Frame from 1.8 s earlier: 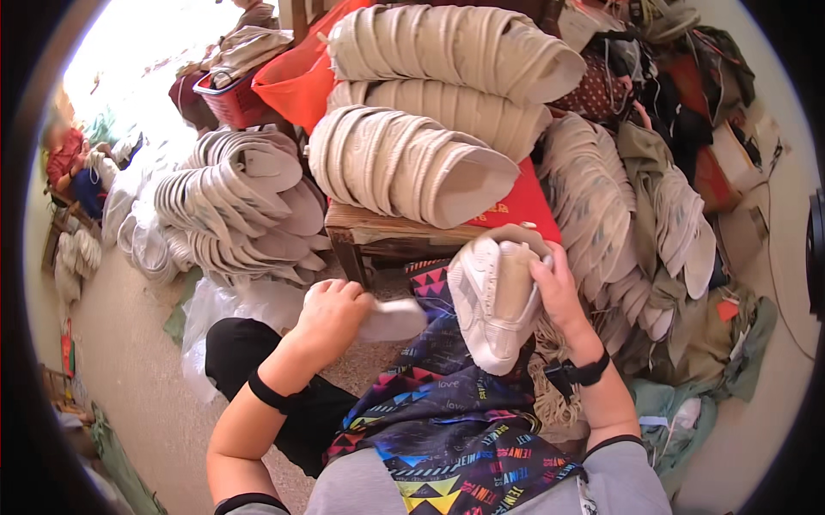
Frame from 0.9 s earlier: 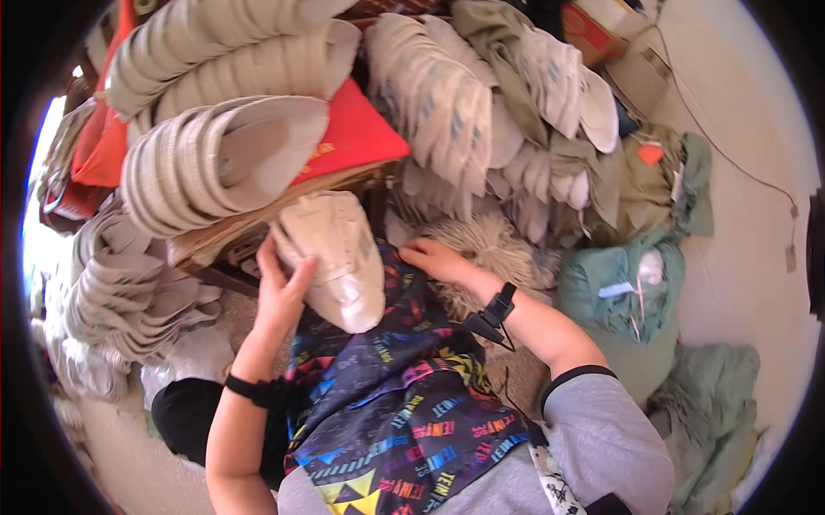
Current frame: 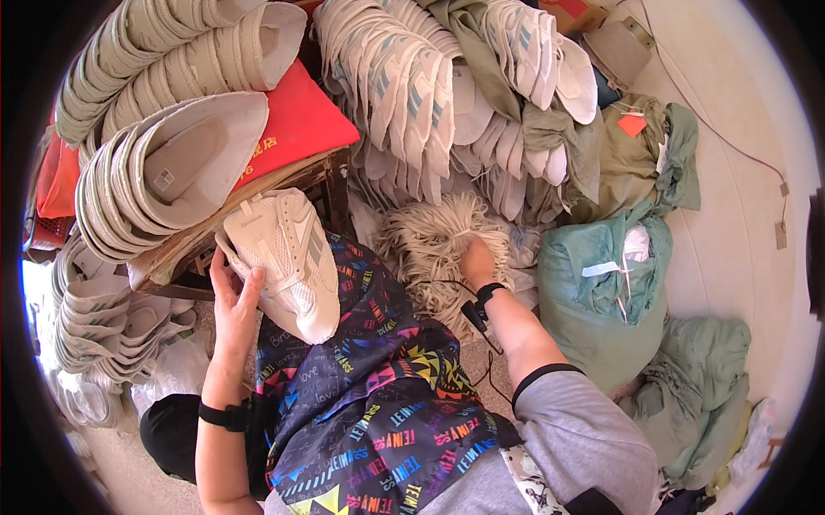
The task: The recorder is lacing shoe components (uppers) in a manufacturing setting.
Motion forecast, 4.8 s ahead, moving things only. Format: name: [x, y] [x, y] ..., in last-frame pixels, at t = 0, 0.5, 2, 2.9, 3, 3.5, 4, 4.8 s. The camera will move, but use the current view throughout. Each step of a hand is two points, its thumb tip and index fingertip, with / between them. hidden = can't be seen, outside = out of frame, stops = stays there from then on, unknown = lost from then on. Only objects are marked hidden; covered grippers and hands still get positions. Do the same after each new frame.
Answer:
beige sneaker upper: [284, 263] [276, 256] [278, 267] [280, 266] [281, 266] [277, 262] [289, 258] [298, 234]
flat cream shoelace: hidden [363, 297] [295, 275] [290, 273] [289, 275] [280, 265] hidden hidden
left hand: [255, 270]/[226, 242] [343, 359]/[335, 295] [286, 302]/[285, 279] [300, 309]/[276, 271] [296, 307]/[272, 270] [276, 281]/[272, 268] [296, 267]/[288, 255] [313, 233]/[302, 221]
right hand: [466, 251]/[472, 245] [354, 347]/[354, 347] [310, 271]/[313, 263] [306, 262]/[315, 254] [308, 266]/[317, 258] [288, 263]/[295, 258] [310, 250]/[317, 248] [317, 233]/[321, 228]

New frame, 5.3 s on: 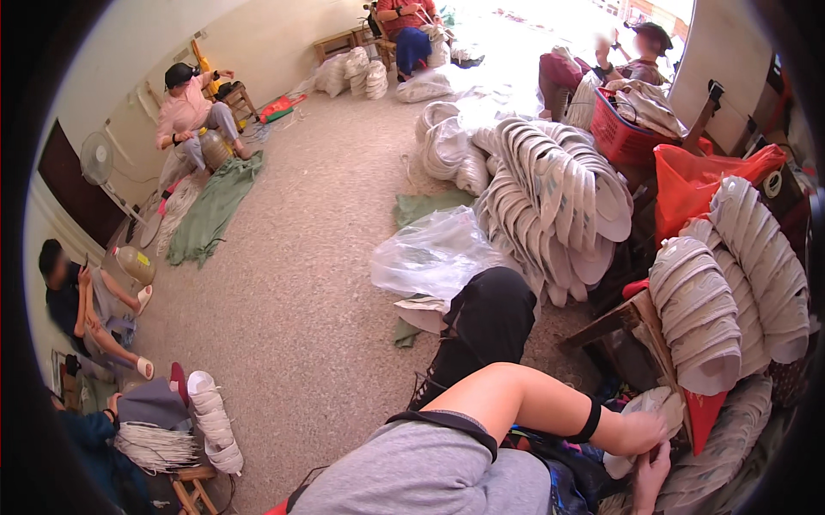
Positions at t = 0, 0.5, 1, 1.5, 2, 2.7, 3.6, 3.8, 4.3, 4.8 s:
flat cream shoelace: hidden [633, 436] [545, 353] [570, 380] [598, 401] [632, 435] stops
left hand: [643, 445]/[650, 436] [614, 418]/[617, 418] [358, 167]/[359, 169] [364, 170]/[367, 170] [467, 167]/[470, 162] [630, 414]/[624, 417] [622, 424]/[616, 426] [621, 428]/[618, 423] [612, 423]/[627, 420] [620, 419]/[627, 409]
right hand: [648, 443]/[649, 443] [646, 452]/[648, 452] [631, 506]/[627, 504] outside outside [640, 450]/[631, 454] [644, 446]/[650, 439] [638, 449]/[641, 446] [636, 455]/[643, 444] [643, 421]/[642, 419]

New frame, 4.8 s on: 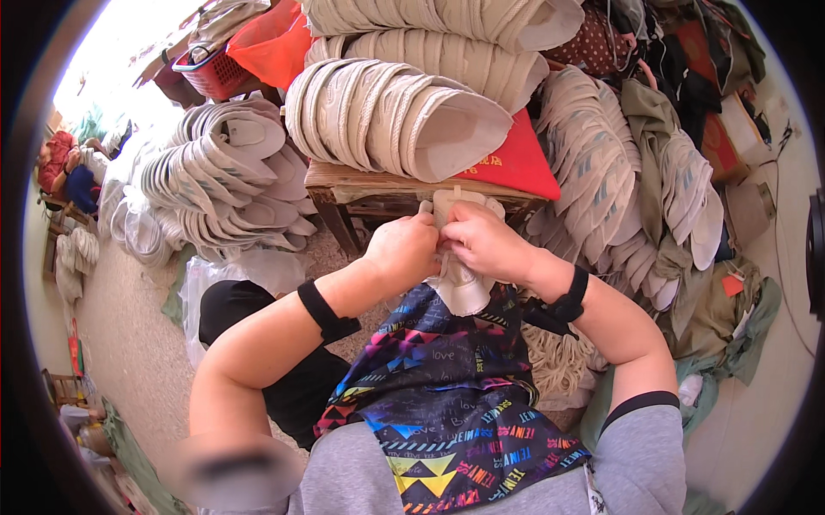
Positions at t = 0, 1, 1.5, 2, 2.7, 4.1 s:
flat cream shoelace: [455, 264] [474, 235] [477, 269] [481, 268] [448, 268] [591, 229]
left hand: [431, 267]/[427, 251] [466, 231]/[463, 233] [461, 257]/[474, 214] [473, 259]/[495, 215] [473, 210]/[469, 200] [515, 318]/[520, 328]
right hand: [449, 248]/[447, 246] [475, 241]/[476, 220] [495, 286]/[499, 260] [490, 274]/[500, 262] [483, 255]/[487, 249] unknown

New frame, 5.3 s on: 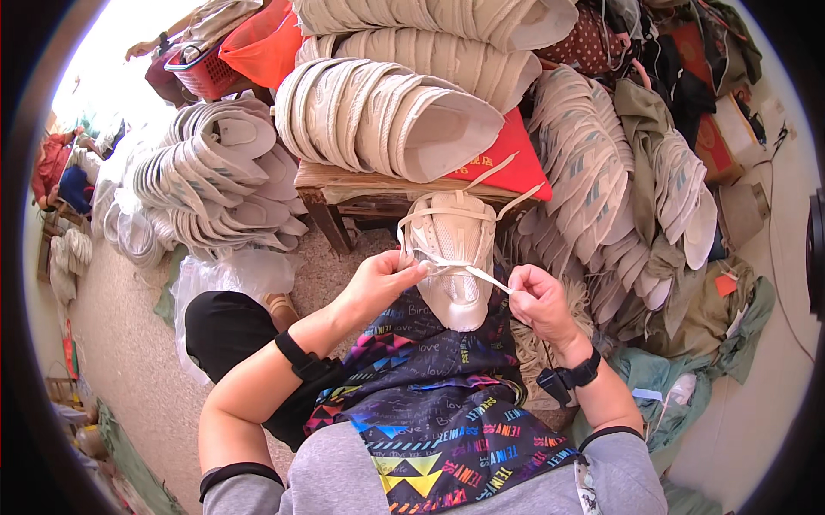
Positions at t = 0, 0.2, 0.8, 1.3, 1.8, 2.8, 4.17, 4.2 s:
beige sneaker upper: [451, 260] [453, 258] [455, 304] [453, 264] [453, 260] stops
flat cream shoelace: [459, 267] [456, 263] [464, 136] [445, 247] [382, 216] [441, 253] [450, 265] [449, 266]
left hand: [423, 263]/[422, 274] [410, 234]/[410, 269] [473, 116]/[464, 292] [419, 95]/[427, 186] [291, 157]/[306, 187] [201, 199]/[205, 192] [421, 254]/[422, 270] [421, 254]/[423, 271]
right hand: [509, 295]/[512, 292] [507, 283]/[513, 280] [483, 287]/[483, 282] [465, 270]/[473, 263] [478, 284]/[485, 276] [611, 159]/[602, 154] [481, 255]/[488, 259] [481, 253]/[490, 258]

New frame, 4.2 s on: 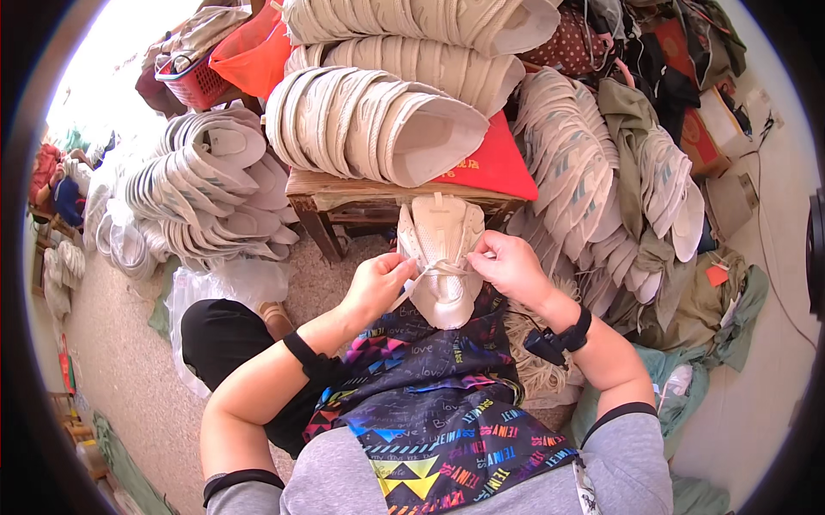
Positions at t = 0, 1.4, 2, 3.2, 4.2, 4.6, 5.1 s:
flat cream shoelace: [441, 268] [442, 268] [441, 265] [433, 249] [562, 234] [445, 265] [436, 257]
left hand: [413, 257]/[415, 274] [413, 272]/[414, 254] [424, 257]/[416, 255] [410, 211]/[413, 200] [514, 340]/[514, 359] [445, 116]/[465, 213] [432, 125]/[454, 187]
right hand: [472, 255]/[480, 259] [474, 268]/[472, 249] [456, 250]/[461, 250] [439, 226]/[429, 214] outside [483, 253]/[481, 240] [465, 276]/[472, 270]

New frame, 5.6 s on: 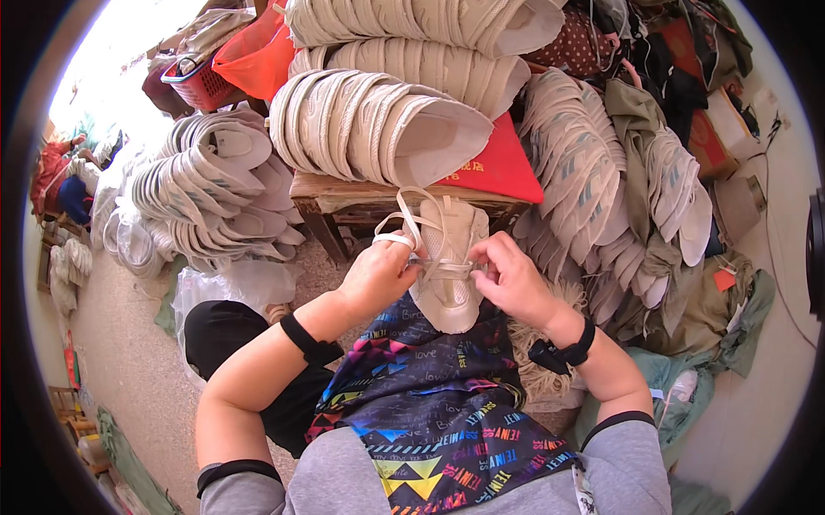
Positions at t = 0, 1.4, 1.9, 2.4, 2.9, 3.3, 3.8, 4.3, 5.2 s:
flat cream shoelace: [419, 247] [428, 265] [436, 271] [420, 261] [442, 252] [448, 257] [443, 260] [439, 260] [450, 264]
left hand: [416, 270]/[420, 256] [395, 144]/[400, 205] [418, 119]/[405, 200] [447, 42]/[455, 151] [254, 180]/[273, 178] [194, 205]/[201, 194] [274, 210]/[285, 217] [402, 247]/[402, 250] [423, 253]/[418, 265]
right hand: [478, 274]/[478, 257] [467, 275]/[477, 274] [475, 269]/[479, 270] [455, 276]/[449, 260] [585, 174]/[571, 164] [689, 199]/[684, 188] [614, 227]/[616, 212] [479, 253]/[481, 250] [483, 249]/[477, 241]

